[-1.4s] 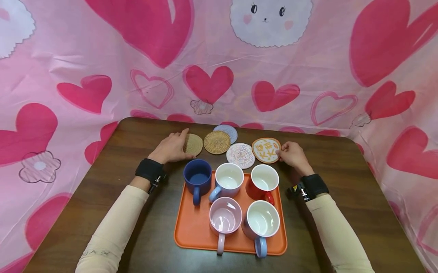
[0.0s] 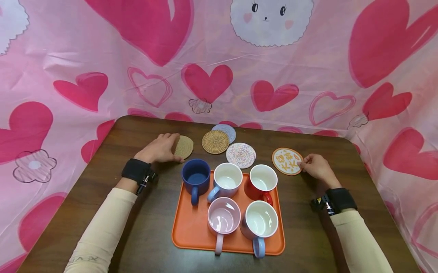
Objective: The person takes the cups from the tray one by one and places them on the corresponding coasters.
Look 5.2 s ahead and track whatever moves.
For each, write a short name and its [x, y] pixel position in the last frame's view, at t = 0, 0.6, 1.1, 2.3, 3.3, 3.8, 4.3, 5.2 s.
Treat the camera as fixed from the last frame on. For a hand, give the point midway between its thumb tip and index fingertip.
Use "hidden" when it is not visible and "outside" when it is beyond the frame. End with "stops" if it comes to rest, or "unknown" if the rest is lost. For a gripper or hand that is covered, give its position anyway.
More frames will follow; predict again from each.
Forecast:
brown woven coaster: [215, 142] [215, 142] [215, 142] [210, 150] [223, 156] [224, 156] [226, 155] [228, 156]
white speckled coaster: [241, 155] [241, 155] [241, 155] [252, 156] [255, 156] [251, 156] [256, 156] [257, 156]
left hand: [177, 148] [181, 146] [203, 134] [211, 149] [222, 156] [223, 157] [225, 157] [218, 127]
right hand: [300, 165] [303, 162] [282, 148] [251, 159] [254, 161] [250, 161] [258, 158] [259, 159]

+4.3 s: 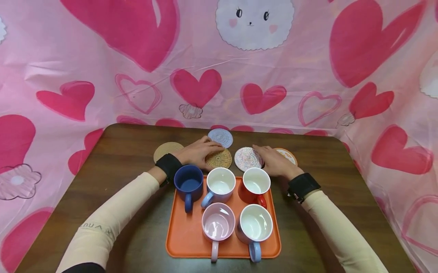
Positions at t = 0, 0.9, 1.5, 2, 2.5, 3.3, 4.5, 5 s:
plain tan coaster: [168, 152] [168, 152] [168, 152] [168, 152] [168, 152] [168, 152] [168, 152] [156, 157]
light blue woven coaster: [220, 139] [220, 139] [224, 138] [211, 133] [190, 148] [195, 155] [193, 153] [182, 156]
left hand: [218, 161] [209, 131] [218, 135] [205, 130] [185, 140] [204, 157] [181, 156] [166, 158]

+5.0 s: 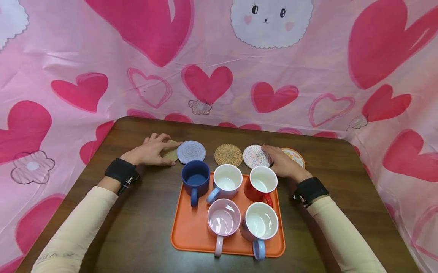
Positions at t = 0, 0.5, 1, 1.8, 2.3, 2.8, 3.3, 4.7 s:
light blue woven coaster: [191, 152] [197, 152] stops
left hand: [175, 154] [190, 156] [187, 154] [171, 152] [170, 152] [170, 158] [179, 188] [193, 200]
right hand: [259, 159] [259, 159] [262, 158] [283, 163] [283, 163] [285, 166] [277, 192] [272, 207]

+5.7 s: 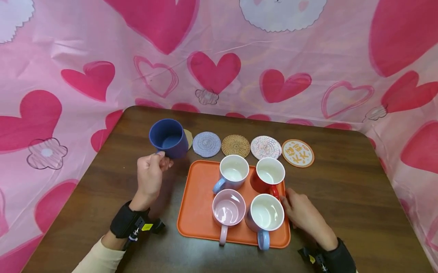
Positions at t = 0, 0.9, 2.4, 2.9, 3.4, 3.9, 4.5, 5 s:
dark blue mug: [169, 139] [172, 130] stops
left hand: [157, 161] [163, 142] [164, 144] [165, 144] [166, 150] [205, 175] [223, 188] [218, 188]

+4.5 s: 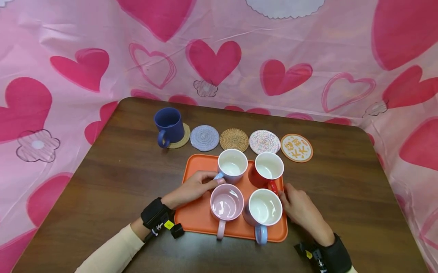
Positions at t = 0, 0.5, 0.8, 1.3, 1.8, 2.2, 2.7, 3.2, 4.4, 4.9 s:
lavender mug with white interior: [232, 166] [232, 166] [232, 166] [229, 166] [221, 156] [209, 140] [202, 124] [201, 124] [204, 130] [204, 129]
left hand: [222, 183] [216, 184] [215, 184] [211, 182] [203, 174] [192, 160] [190, 142] [191, 140] [196, 144] [196, 144]

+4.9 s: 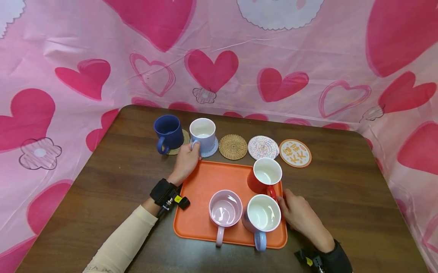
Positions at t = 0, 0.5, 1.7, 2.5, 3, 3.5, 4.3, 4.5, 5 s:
red mug with white interior: [266, 176] [266, 176] [266, 176] [266, 175] [267, 174] [267, 175] [272, 157] [265, 146] [248, 134]
left hand: [195, 150] [195, 149] [178, 200] stops
right hand: [278, 201] [278, 202] [281, 200] [264, 193] [267, 192] [274, 192] [281, 175] [273, 163] [255, 149]

